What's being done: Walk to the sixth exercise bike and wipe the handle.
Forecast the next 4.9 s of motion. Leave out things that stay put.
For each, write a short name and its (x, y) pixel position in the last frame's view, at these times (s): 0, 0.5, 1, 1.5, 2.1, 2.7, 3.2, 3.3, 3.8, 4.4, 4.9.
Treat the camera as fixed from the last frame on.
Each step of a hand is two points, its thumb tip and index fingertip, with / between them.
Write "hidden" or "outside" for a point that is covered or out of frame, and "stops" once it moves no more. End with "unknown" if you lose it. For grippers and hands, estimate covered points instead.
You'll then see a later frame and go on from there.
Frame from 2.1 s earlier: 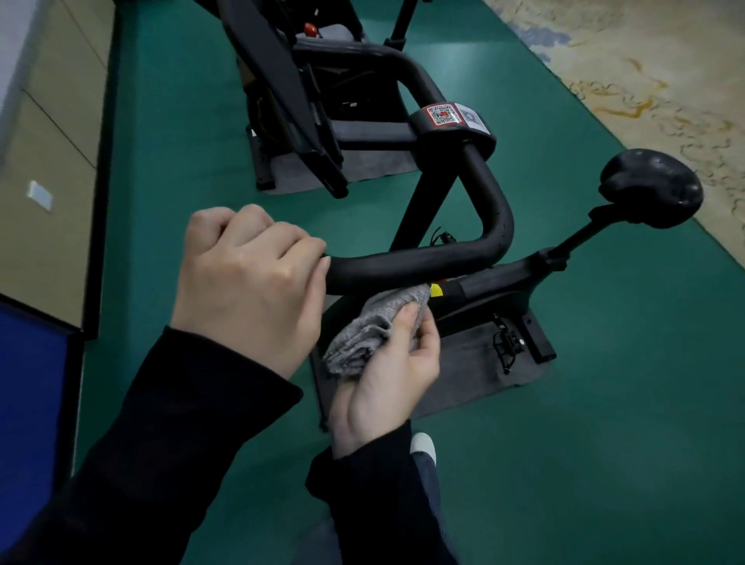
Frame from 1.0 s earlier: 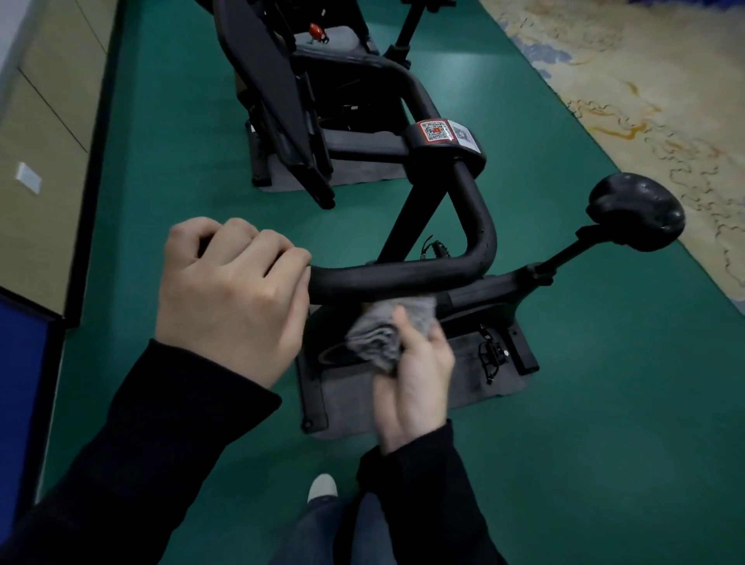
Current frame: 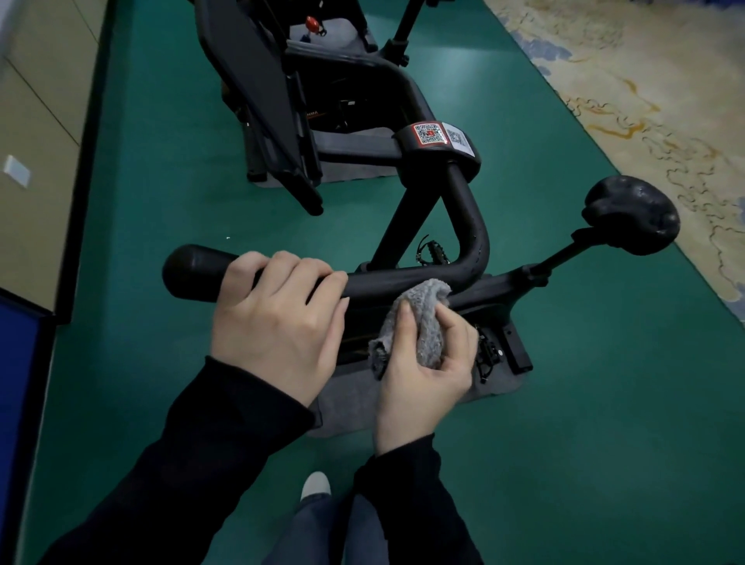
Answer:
gray cleaning cloth: (417, 325) (403, 300) (395, 258) (386, 256) (458, 261) (478, 299) (450, 312) (438, 319) (477, 298) (462, 222) (464, 253)
left hand: (338, 284)/(333, 273) (330, 285)/(329, 280) (327, 295)/(329, 277) (322, 284)/(327, 280) (407, 277)/(392, 265) (399, 286)/(388, 264) (400, 282)/(386, 260) (400, 282)/(386, 259) (438, 275)/(412, 259) stops
right hand: (406, 306)/(421, 302) (401, 294)/(400, 281) (380, 261)/(377, 254) (371, 265)/(364, 263) (471, 262)/(454, 248) (488, 284)/(504, 270) (467, 301)/(468, 287) (454, 304)/(456, 292) (484, 282)/(487, 265) (471, 221)/(454, 223) (456, 254)/(439, 258)

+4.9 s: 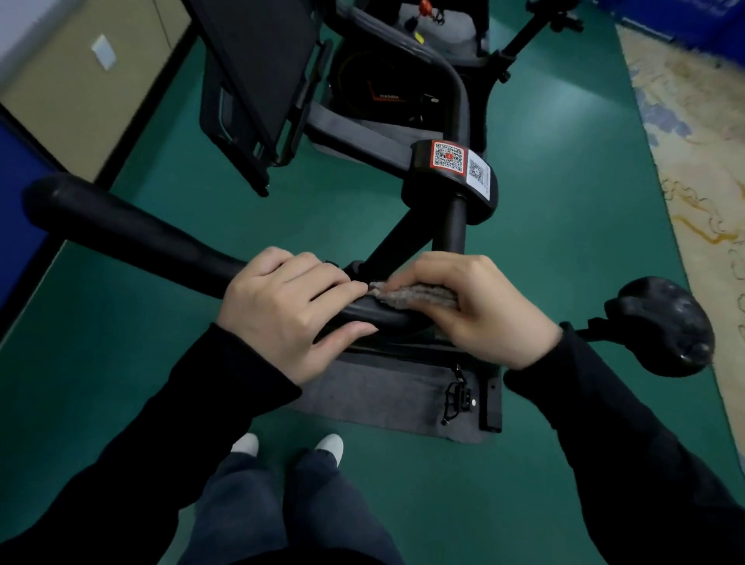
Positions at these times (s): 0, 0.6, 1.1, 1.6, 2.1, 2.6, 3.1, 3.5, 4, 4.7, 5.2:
gray cleaning cloth: (414, 296) (424, 299) (416, 303) (442, 299) (445, 326) (463, 292) (476, 245) (475, 242) (435, 237) (426, 231) (477, 239)
left hand: (375, 306)/(354, 279) (377, 310)/(357, 285) (376, 310)/(358, 283) (374, 308)/(358, 283) (370, 310)/(357, 285) (433, 295)/(405, 280) (444, 290)/(416, 293) stops
right hand: (406, 294)/(385, 290) (410, 306)/(397, 293) (407, 301)/(405, 288) (438, 296)/(444, 283) (447, 317)/(457, 304) (459, 295)/(463, 276) (470, 253)/(473, 235) (470, 244)/(476, 228) (443, 234)/(422, 237) (422, 238)/(409, 241) (480, 243)/(475, 224)

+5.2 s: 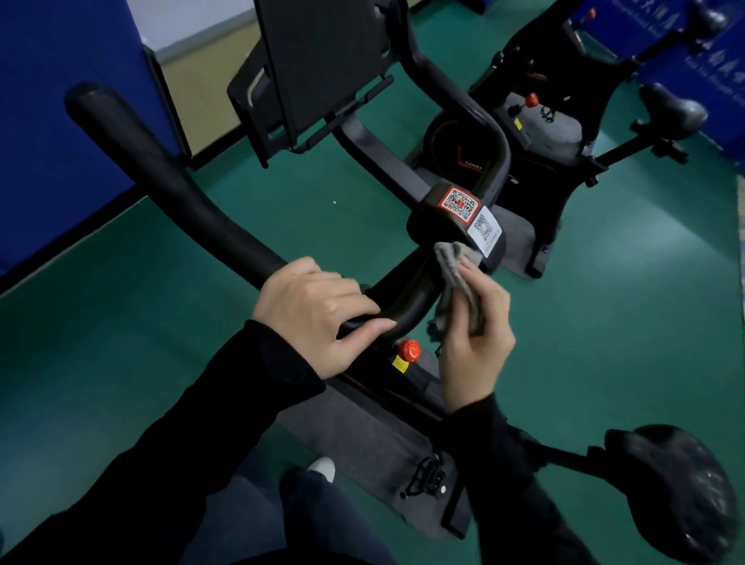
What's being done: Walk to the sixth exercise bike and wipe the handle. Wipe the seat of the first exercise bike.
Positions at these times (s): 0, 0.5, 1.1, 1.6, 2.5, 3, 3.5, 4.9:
gray cleaning cloth: (456, 287) (441, 301) (394, 348) (431, 381) outside outside outside outside
left hand: (396, 308)/(374, 310) (394, 309)/(374, 307) (389, 310)/(368, 306) (378, 326)/(366, 307) outside outside outside outside
right hand: (459, 292)/(458, 271) (436, 294)/(446, 282) (400, 336)/(408, 320) (433, 393)/(440, 369) outside outside outside outside

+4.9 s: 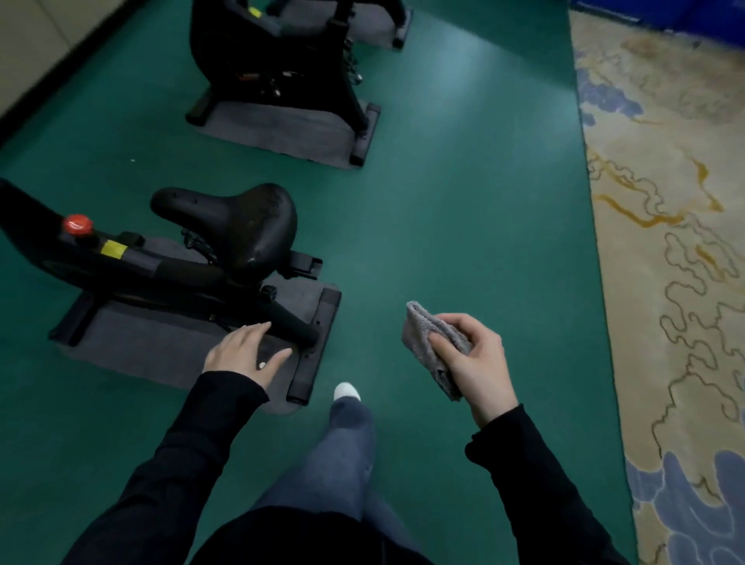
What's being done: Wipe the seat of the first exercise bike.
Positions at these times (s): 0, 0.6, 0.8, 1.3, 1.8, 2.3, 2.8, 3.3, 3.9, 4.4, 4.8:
gray cleaning cloth: (433, 345) (364, 230) (334, 211) (297, 166) (222, 161) (180, 197) (162, 211) (158, 204) (167, 188) (201, 193) (247, 189)
left hand: (286, 345)/(265, 317) (267, 286)/(231, 275) (261, 287)/(220, 283) (276, 255)/(218, 270) (251, 255)/(209, 270) (208, 237)/(179, 229) (209, 237)/(192, 226) (212, 230)/(198, 224) (215, 234)/(186, 224) (213, 233)/(188, 223) (271, 262)/(217, 251)
right hand: (430, 336)/(428, 325) (361, 229)/(350, 218) (330, 210)/(317, 200) (294, 168)/(283, 165) (226, 164)/(210, 163) (208, 195)/(184, 203) (176, 204)/(179, 219) (164, 194)/(159, 208) (184, 188)/(153, 192) (197, 195)/(173, 198) (252, 188)/(232, 196)

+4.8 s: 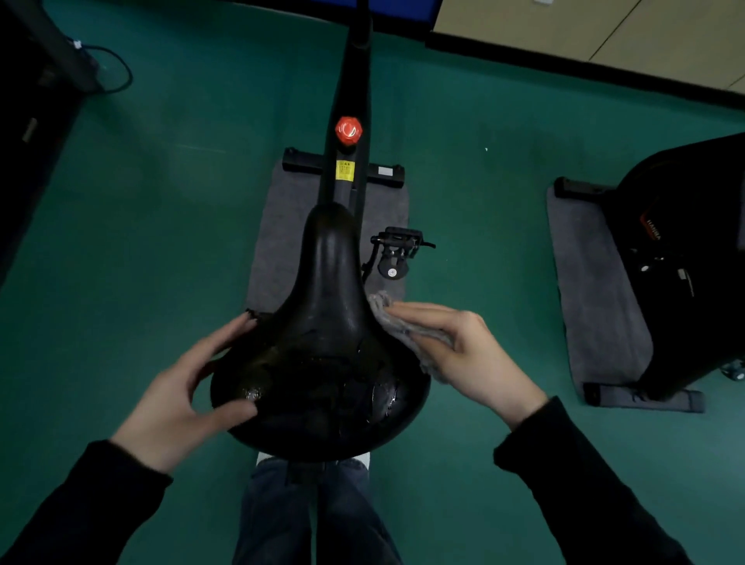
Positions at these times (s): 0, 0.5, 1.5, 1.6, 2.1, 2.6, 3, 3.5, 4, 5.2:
gray cleaning cloth: (407, 330) (437, 369) (401, 408) (404, 408) (407, 414) (383, 408) (396, 380) (374, 359) (332, 343) (252, 377)
left hand: (263, 421)/(257, 325) (267, 475)/(253, 336) (267, 459)/(247, 341) (267, 460)/(248, 340) (268, 461)/(244, 340) (273, 456)/(248, 333) (278, 463)/(242, 344) (268, 462)/(242, 340) (271, 460)/(229, 333) (275, 456)/(228, 348)
right hand: (416, 335)/(382, 311) (428, 370)/(422, 341) (391, 428)/(402, 389) (396, 421)/(411, 388) (409, 417)/(421, 393) (384, 411)/(385, 401) (394, 379)/(396, 368) (372, 362)/(369, 353) (333, 345)/(327, 338) (254, 382)/(249, 378)

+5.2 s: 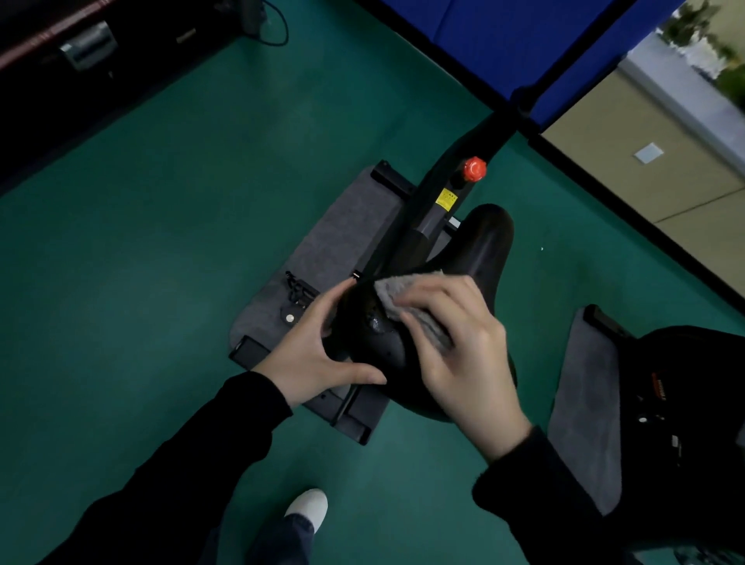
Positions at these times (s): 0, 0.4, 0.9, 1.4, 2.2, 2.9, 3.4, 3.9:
gray cleaning cloth: (407, 303) (369, 302) (367, 322) (353, 275) (407, 366) (368, 359) (406, 387) hidden
left hand: (388, 380)/(363, 277) (389, 388)/(352, 285) (391, 387)/(347, 295) (392, 388)/(345, 292) (441, 406)/(389, 361) (450, 417)/(421, 378) (446, 409)/(418, 381) unknown
right hand: (409, 308)/(403, 303) (370, 311)/(364, 310) (370, 336)/(367, 340) (354, 265)/(350, 271) (418, 386)/(406, 386) (349, 374)/(341, 370) (419, 395)/(402, 405) unknown

